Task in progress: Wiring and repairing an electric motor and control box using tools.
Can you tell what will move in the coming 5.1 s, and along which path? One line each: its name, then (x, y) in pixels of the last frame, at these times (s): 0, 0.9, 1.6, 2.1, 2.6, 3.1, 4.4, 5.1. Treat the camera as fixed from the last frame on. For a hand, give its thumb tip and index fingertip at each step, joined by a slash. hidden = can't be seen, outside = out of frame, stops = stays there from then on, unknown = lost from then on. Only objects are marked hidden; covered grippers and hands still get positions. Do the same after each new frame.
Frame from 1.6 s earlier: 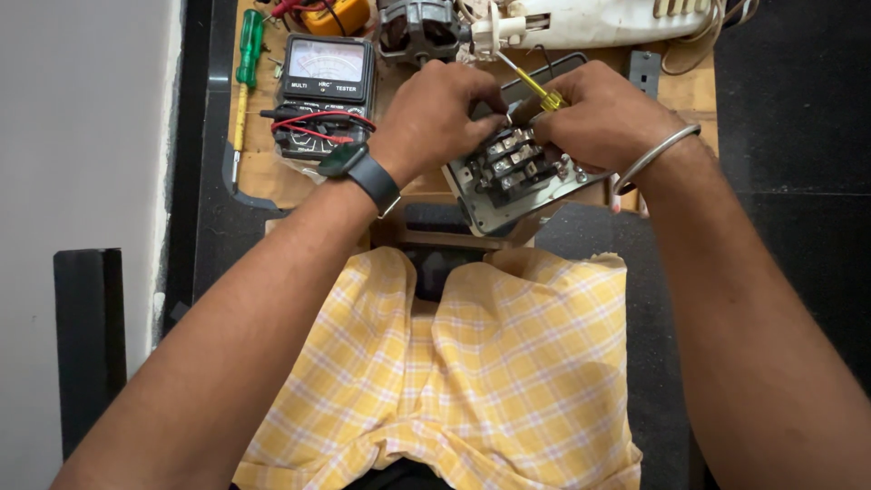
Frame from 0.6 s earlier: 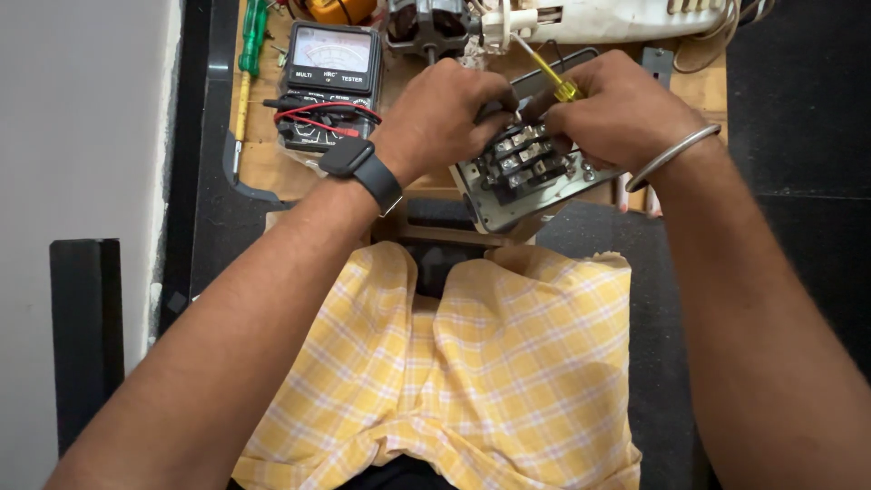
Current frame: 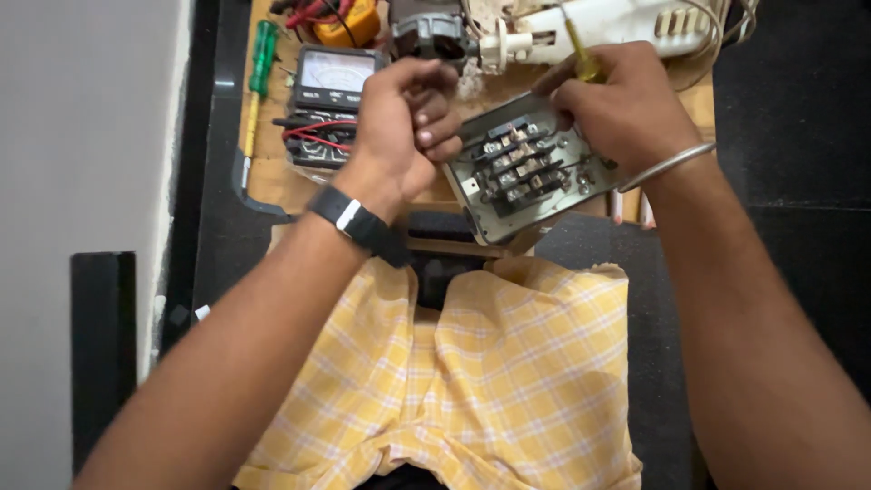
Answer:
small yellow-handled screwdriver: (581, 53) (544, 105) (580, 88) (569, 89) (577, 93) (568, 117) (566, 131) (563, 145)
grey metal control box with terminals: (531, 166) (543, 180) (541, 169) (530, 163) (523, 164) (514, 167) (501, 159) (498, 148)
left hand: (430, 60)/(445, 82) (394, 56)/(523, 49) (512, 152)/(513, 143) (518, 153)/(522, 151) (511, 155)/(515, 149) (507, 196)/(510, 176) (509, 202)/(521, 162) (508, 220)/(513, 152)
right hand: (558, 97)/(539, 91) (507, 116)/(515, 94) (550, 138)/(553, 136) (532, 142)/(533, 148) (542, 142)/(548, 140) (547, 160)/(555, 153) (542, 161)/(540, 152) (543, 159)/(550, 145)

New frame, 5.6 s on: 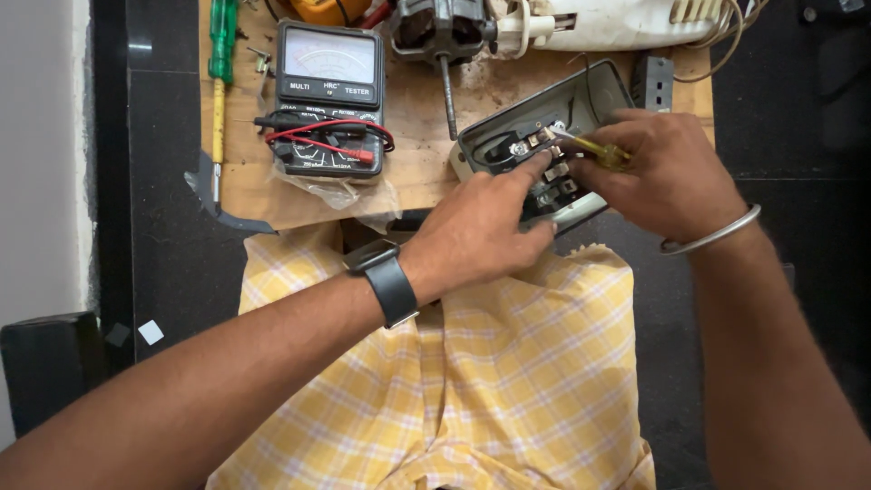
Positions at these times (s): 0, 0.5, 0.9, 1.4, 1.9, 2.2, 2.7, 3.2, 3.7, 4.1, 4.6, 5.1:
small yellow-handled screwdriver: (596, 148) (597, 148) (599, 151) (601, 149) (600, 143) (672, 104) (540, 169) (562, 160) (596, 133) (629, 116) (632, 119) (659, 96)
grey metal control box with terminals: (551, 154) (546, 153) (547, 154) (547, 153) (559, 155) (581, 155) stops
left hand: (545, 226)/(541, 150) (547, 222)/(542, 151) (541, 218)/(538, 157) (535, 217)/(538, 159) (539, 165)/(536, 144) (464, 73)/(533, 111) (417, 43)/(550, 80) (450, 54)/(541, 97) (553, 133)/(542, 126) (548, 110)/(560, 106) (552, 108)/(555, 113) (488, 91)/(488, 125)
right hand: (570, 171)/(581, 159) (576, 168)/(577, 160) (579, 174)/(583, 156) (578, 170)/(580, 153) (588, 166)/(585, 143) (603, 108)/(598, 97) (496, 194)/(503, 151) (524, 165)/(528, 138) (558, 138)/(577, 119) (563, 132)/(570, 114) (578, 113)/(595, 110) (599, 109)/(615, 101)

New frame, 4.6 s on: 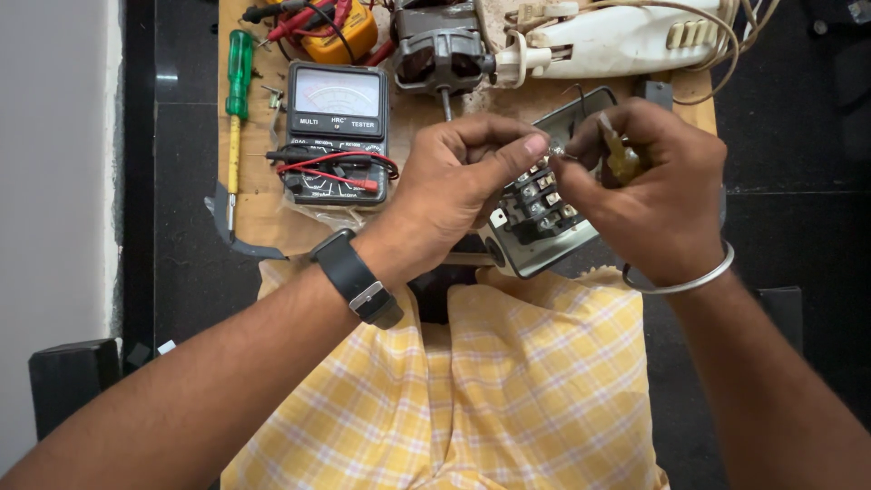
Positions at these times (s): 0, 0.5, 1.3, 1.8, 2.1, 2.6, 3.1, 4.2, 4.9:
small yellow-handled screwdriver: (616, 151) (644, 127) (598, 157) (615, 141) (618, 144) (591, 155) (598, 130) (584, 137) (585, 135)
grey metal control box with terminals: (550, 193) (550, 193) (554, 207) (598, 231) (597, 239) (573, 238) (581, 230) (591, 229) (597, 236)
left hand: (536, 144)/(542, 146) (476, 127)/(477, 158) (540, 190)/(533, 183) (542, 186)/(542, 172) (544, 181)/(548, 166) (543, 178)/(539, 177) (536, 179)/(526, 175) (539, 190)/(544, 177) (535, 189)/(535, 180)
right hand: (565, 146)/(580, 142) (586, 140)/(602, 132) (559, 187)/(561, 177) (570, 183)/(568, 168) (569, 185)/(560, 172) (554, 186)/(555, 166) (557, 168)/(564, 148) (567, 176)/(572, 157) (565, 179)/(571, 154)

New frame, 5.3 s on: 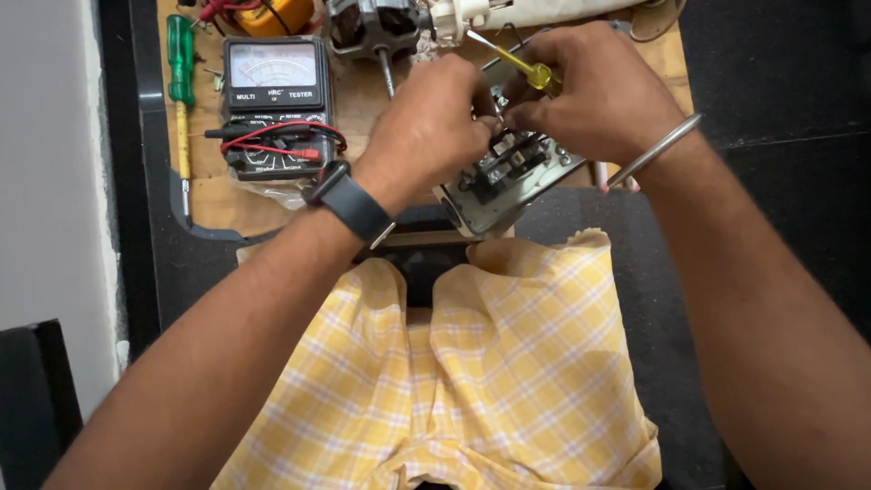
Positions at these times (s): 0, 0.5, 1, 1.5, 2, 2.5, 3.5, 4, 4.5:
small yellow-handled screwdriver: (524, 67) (531, 58) (547, 49) (540, 56) (539, 56) (540, 48) (540, 50) (530, 68) (526, 62)
left hand: (492, 124)/(478, 102) (484, 124)/(506, 103) (478, 133)/(482, 125) (464, 142)/(478, 130) (484, 143)/(501, 136) (486, 134)/(498, 127) (478, 134)/(474, 116) (485, 137)/(501, 111) (482, 126)/(493, 112)
right hand: (512, 118)/(520, 83) (525, 104)/(531, 72) (529, 95)/(549, 61) (525, 97)/(541, 63) (524, 95)/(537, 66) (533, 84)/(544, 50) (525, 92)/(538, 67) (522, 116)/(522, 87) (517, 115)/(521, 82)

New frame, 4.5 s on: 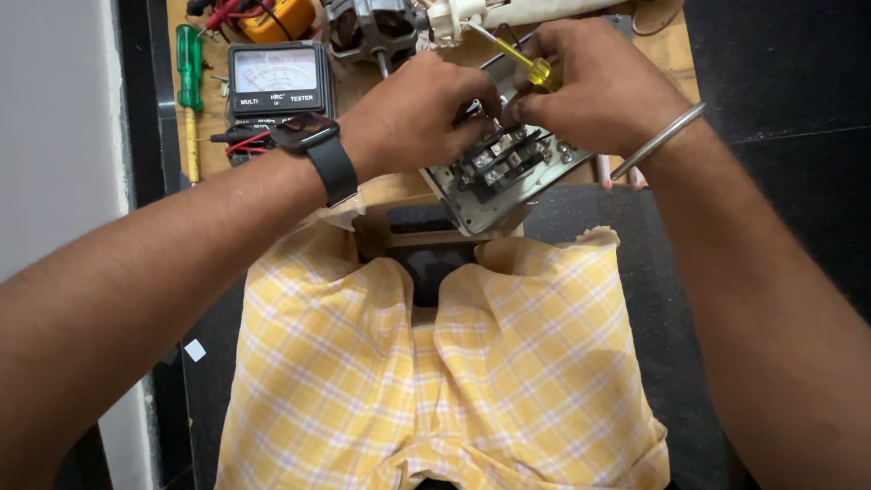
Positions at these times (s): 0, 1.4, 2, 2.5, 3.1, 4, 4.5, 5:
small yellow-handled screwdriver: (523, 60) (523, 73) (521, 60) (517, 61) (510, 80) (532, 19) (540, 11) (541, 3)
grey metal control box with terminals: (505, 146) (480, 144) (482, 144) (484, 148) (482, 144) (490, 125) (490, 122) (494, 110)
left hand: (481, 124)/(491, 110) (488, 115)/(484, 93) (483, 116)/(479, 90) (482, 117)/(498, 66) (485, 118)/(481, 70) (489, 104)/(480, 87) (482, 106)/(483, 83) (436, 71)/(441, 76)
right hand: (514, 112)/(519, 80) (529, 101)/(534, 55) (521, 93)/(533, 43) (531, 97)/(526, 61) (528, 107)/(545, 63) (518, 75)/(532, 48) (524, 67)/(521, 53) (527, 59)/(526, 27)

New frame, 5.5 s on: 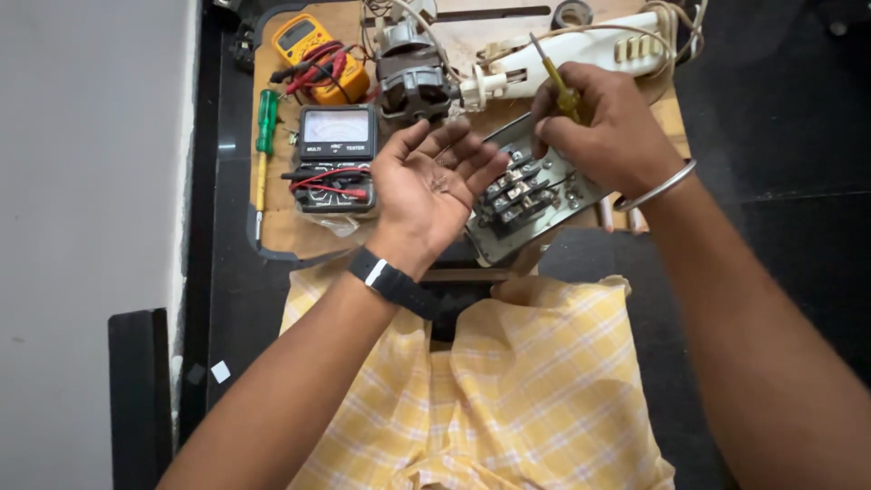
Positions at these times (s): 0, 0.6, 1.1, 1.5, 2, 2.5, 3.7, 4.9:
small yellow-handled screwdriver: (559, 84) (505, 139) (547, 94) (501, 152) (498, 155) (548, 85) (527, 155) (533, 148)
grey metal control box with terminals: (531, 188) (531, 188) (531, 188) (531, 188) (531, 188) (531, 188) (484, 186) (471, 190)
bunch of small metal screws and contacts: (435, 186) (470, 178) (444, 172) (460, 163) hidden hidden hidden hidden
left hand: (418, 124)/(461, 127) (391, 101)/(500, 95) (376, 99)/(460, 108) (388, 90)/(470, 96) (406, 87)/(478, 106) (510, 134)/(508, 142) (512, 215)/(509, 196) (519, 222)/(513, 188)
right hand: (543, 127)/(537, 115) (483, 164)/(488, 139) (502, 118)/(505, 107) (471, 179)/(471, 153) (477, 166)/(486, 149) (513, 122)/(512, 135) (531, 185)/(548, 184) (532, 180)/(544, 184)

